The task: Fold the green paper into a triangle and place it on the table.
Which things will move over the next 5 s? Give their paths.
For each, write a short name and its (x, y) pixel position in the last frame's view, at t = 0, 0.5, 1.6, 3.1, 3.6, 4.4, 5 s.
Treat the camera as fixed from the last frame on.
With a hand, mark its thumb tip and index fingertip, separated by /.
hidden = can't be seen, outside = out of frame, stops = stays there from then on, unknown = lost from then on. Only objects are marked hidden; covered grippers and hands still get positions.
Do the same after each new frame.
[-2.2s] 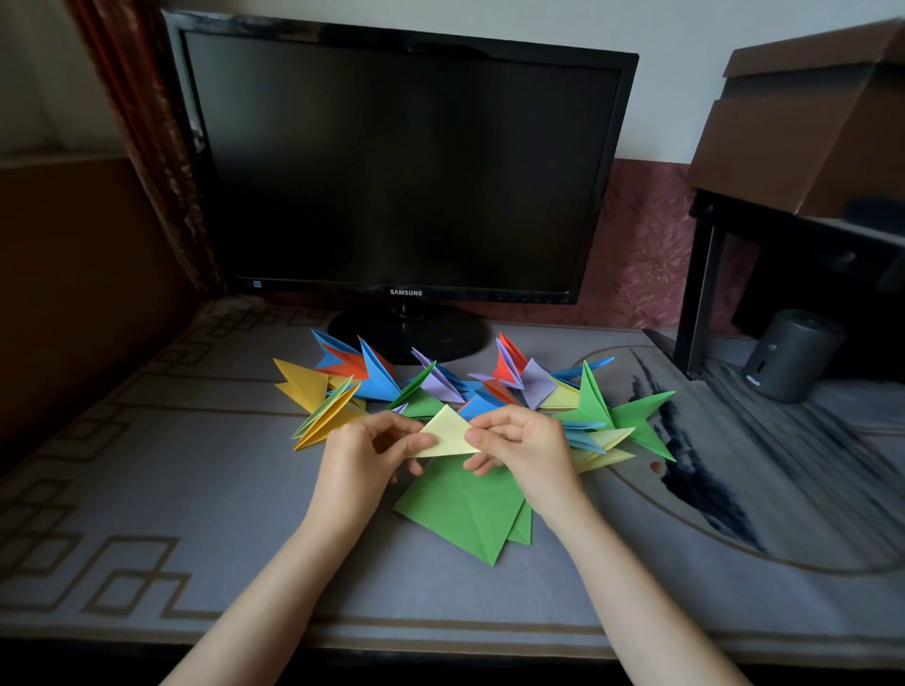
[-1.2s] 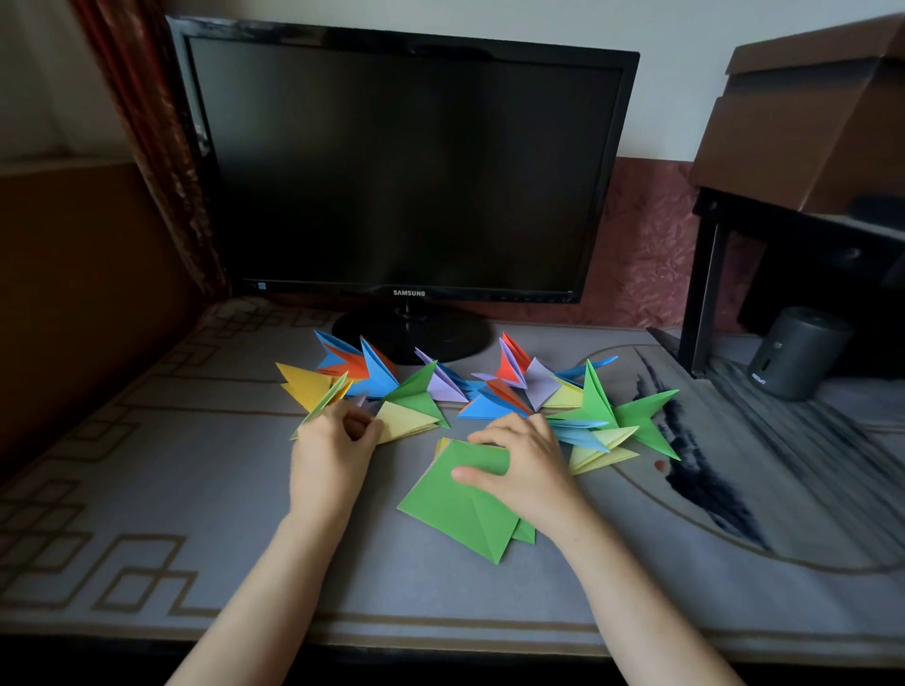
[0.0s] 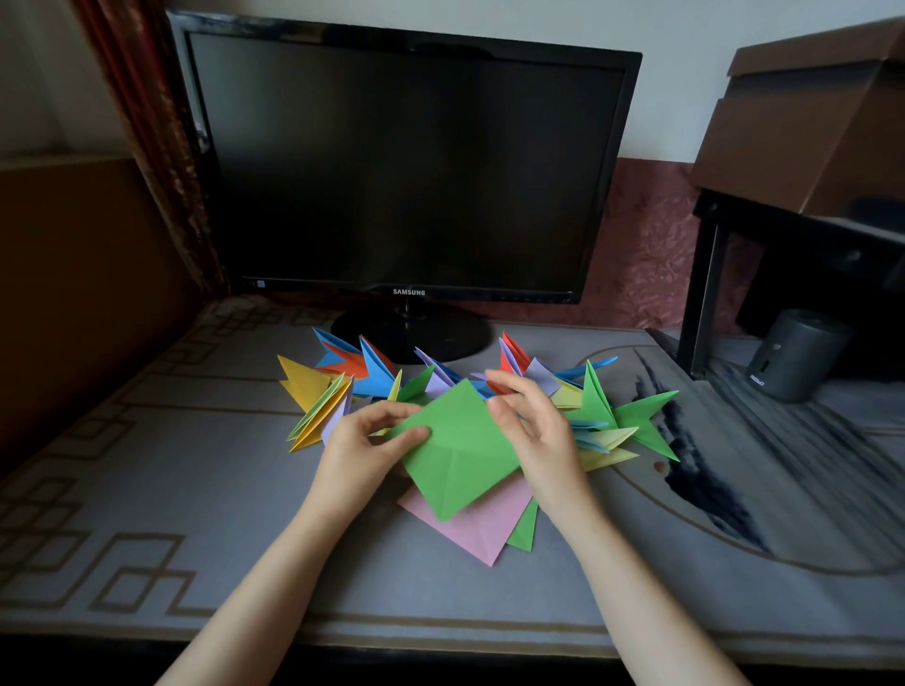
green origami paper: (455, 447) (434, 425) (452, 433) (462, 438) (473, 425) (464, 429) (444, 436)
left hand: (426, 431)/(426, 414) (406, 416)/(408, 402) (455, 457)/(436, 442) (451, 464)/(453, 438) (429, 445)/(436, 409) (435, 427)/(429, 410) (421, 418)/(426, 407)
right hand: (485, 402)/(482, 381) (449, 468)/(436, 435) (464, 436)/(479, 419) (461, 455)/(465, 442) (473, 434)/(480, 428) (454, 452)/(451, 428) (501, 457)/(441, 427)

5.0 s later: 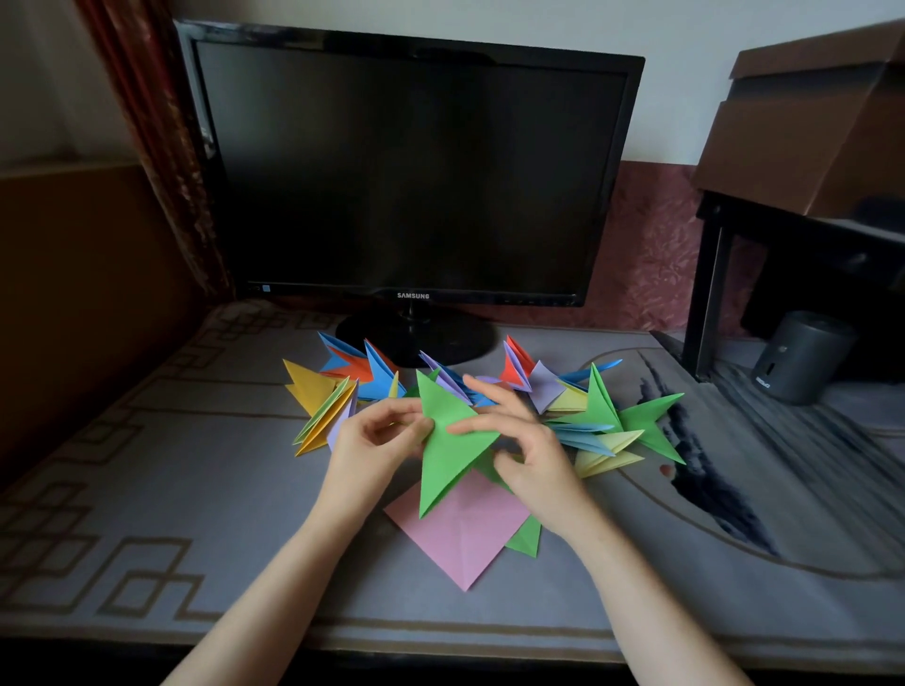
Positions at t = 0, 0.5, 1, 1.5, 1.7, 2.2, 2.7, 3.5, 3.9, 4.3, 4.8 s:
green origami paper: (450, 440) (450, 412) (466, 423) (461, 424) (464, 427) (461, 426) (459, 430) (455, 451) (448, 461) (426, 450) (400, 443)
left hand: (426, 421)/(431, 410) (434, 427)/(441, 414) (454, 432)/(457, 424) (452, 448)/(451, 420) (454, 452)/(456, 426) (447, 439)/(449, 415) (440, 434)/(446, 414) (447, 432)/(450, 432) (449, 431)/(454, 436) (417, 419)/(421, 423) (384, 413)/(378, 412)
right hand: (506, 461)/(447, 431) (462, 449)/(461, 435) (471, 440)/(484, 415) (463, 446)/(474, 415) (457, 457)/(467, 421) (460, 454)/(458, 420) (458, 458)/(457, 400) (464, 443)/(472, 429) (458, 449)/(462, 438) (468, 451)/(465, 441) (441, 502)/(451, 454)

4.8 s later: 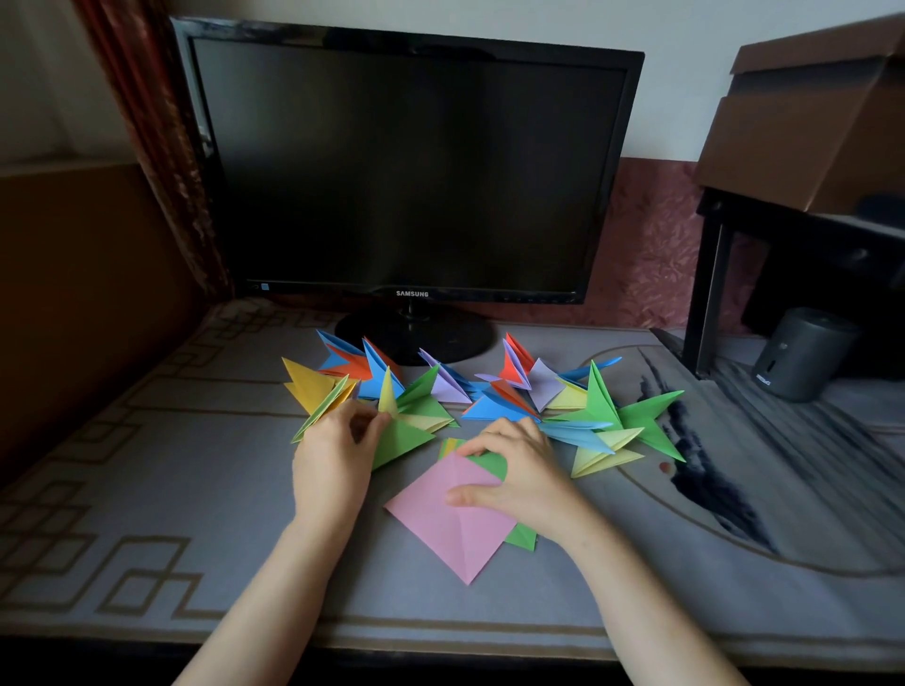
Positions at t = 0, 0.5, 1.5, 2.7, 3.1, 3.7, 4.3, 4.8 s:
green origami paper: (399, 441) (424, 395) stops
pink origami paper: (455, 513) (463, 494) (473, 467) (436, 428) (450, 413) (454, 420) (462, 430) (458, 432)
left hand: (383, 411)/(377, 410) (429, 419)/(427, 419) (427, 409)/(436, 417) (410, 408)/(408, 391) (419, 412)/(426, 403) (449, 430)/(439, 411) (452, 438)/(452, 422) (470, 465)/(458, 435)
right hand: (440, 500)/(450, 452) (456, 477)/(458, 427) (478, 433)/(484, 386) (481, 473)/(439, 425) (465, 430)/(468, 421) (479, 427)/(483, 413) (481, 418)/(481, 417) (477, 420)/(479, 420)

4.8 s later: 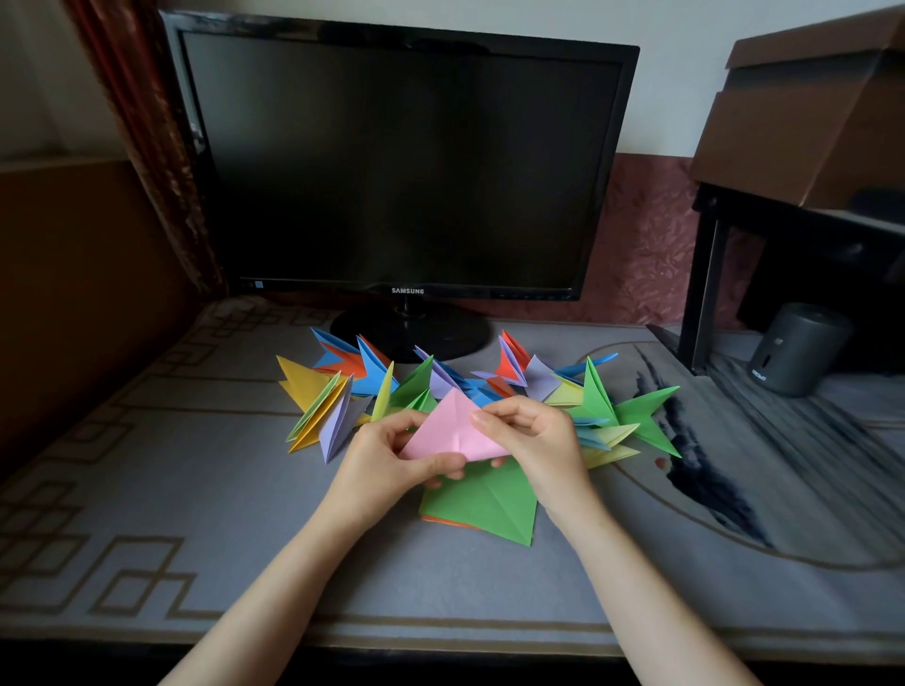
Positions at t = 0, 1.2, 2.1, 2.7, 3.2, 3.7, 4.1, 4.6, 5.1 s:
pink origami paper: (454, 430) (448, 409) (442, 402) (439, 402) (444, 405) (495, 377) (480, 386) (460, 401) (471, 390)
left hand: (466, 462)/(454, 433) (456, 440)/(452, 419) (450, 427)/(445, 413) (448, 423)/(440, 411) (450, 432)/(445, 417) (434, 435)/(437, 424) (453, 461)/(449, 389) (451, 440)/(442, 416) (441, 427)/(428, 407)
right hand: (473, 418)/(475, 417) (459, 432)/(458, 442) (485, 406)/(480, 416) (499, 395)/(482, 397) (458, 429)/(456, 432) (501, 397)/(500, 398) (487, 406)/(485, 404) (466, 422)/(468, 428) (480, 410)/(482, 422)

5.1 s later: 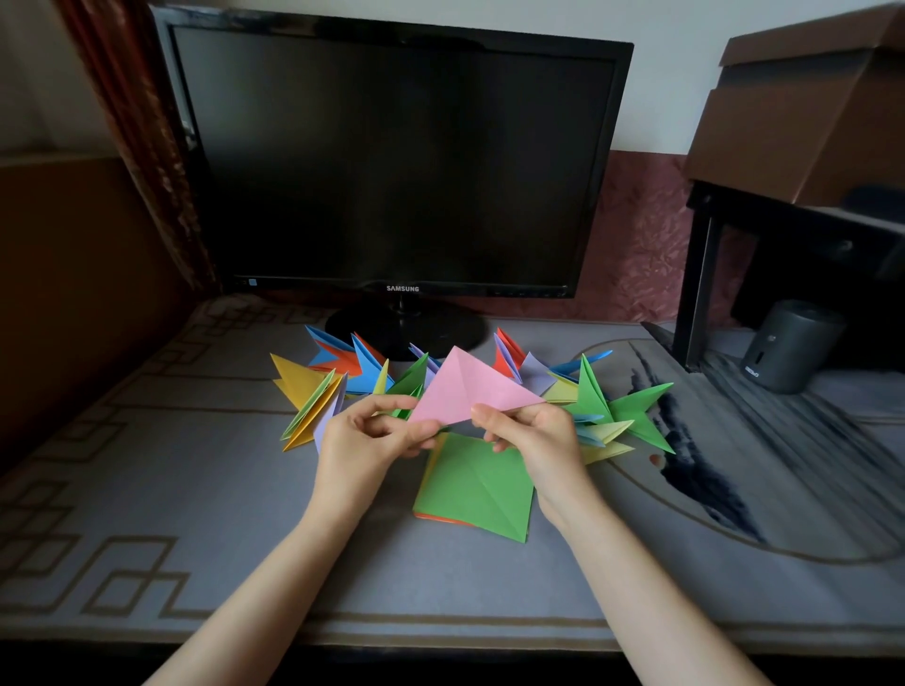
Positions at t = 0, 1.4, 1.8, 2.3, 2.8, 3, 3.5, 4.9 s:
pink origami paper: (465, 388) (444, 413) (431, 418) (449, 399) (451, 425) (448, 433) (451, 439) (468, 448)
left hand: (436, 424)/(422, 404) (423, 416)/(423, 412) (413, 414)/(420, 409) (433, 414)/(443, 414) (430, 417)/(441, 412) (433, 423)/(443, 417) (442, 431)/(446, 424) (457, 460)/(467, 436)
right hand: (474, 407)/(476, 419) (451, 435)/(451, 416) (467, 444)/(440, 425) (461, 423)/(462, 425) (439, 448)/(442, 427) (448, 423)/(447, 412) (469, 412)/(469, 409) (460, 424)/(459, 425)

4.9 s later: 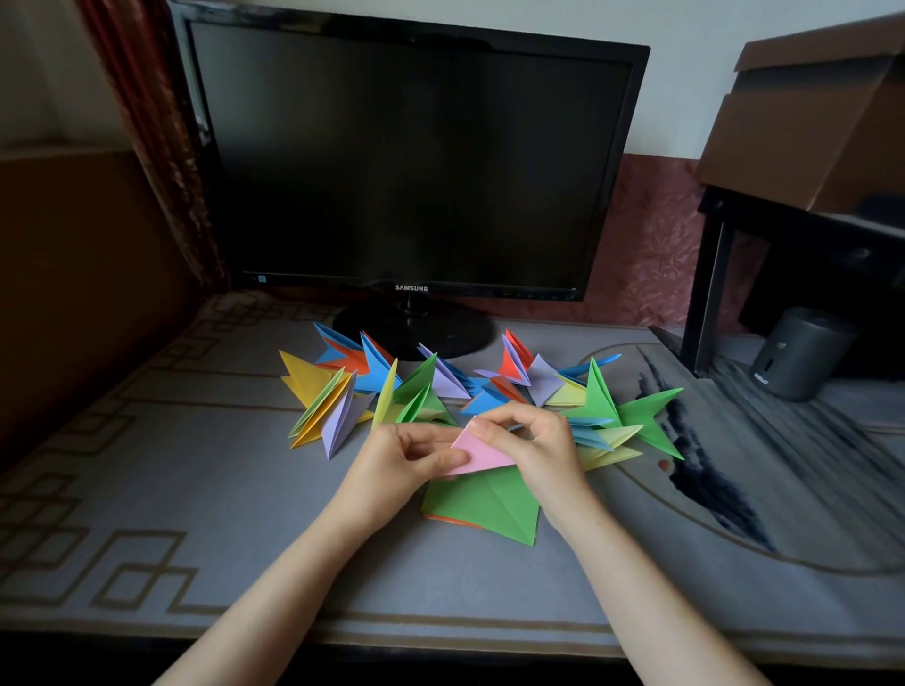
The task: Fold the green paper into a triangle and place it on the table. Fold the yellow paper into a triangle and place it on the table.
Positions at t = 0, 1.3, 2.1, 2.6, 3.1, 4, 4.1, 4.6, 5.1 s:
pink origami paper: (479, 450) (426, 397) (394, 431) stops
green origami paper: (484, 498) (484, 498) (481, 491) (501, 488) (495, 464) (434, 428) (431, 428) (447, 410) (447, 412)
left hand: (466, 461)/(476, 437) (402, 397)/(396, 419) (372, 423)/(359, 446) (373, 420)/(349, 434) (427, 408)/(426, 410) (404, 404)/(406, 398) (400, 403)/(404, 399) (408, 403)/(426, 409) (438, 436)/(434, 409)
right hand: (469, 425)/(468, 426) (492, 407)/(477, 415) (449, 462)/(465, 426) (484, 441)/(491, 426) (498, 405)/(509, 386) (497, 470)/(435, 441) (482, 465)/(437, 431) (462, 427)/(465, 420) (477, 416)/(488, 405)

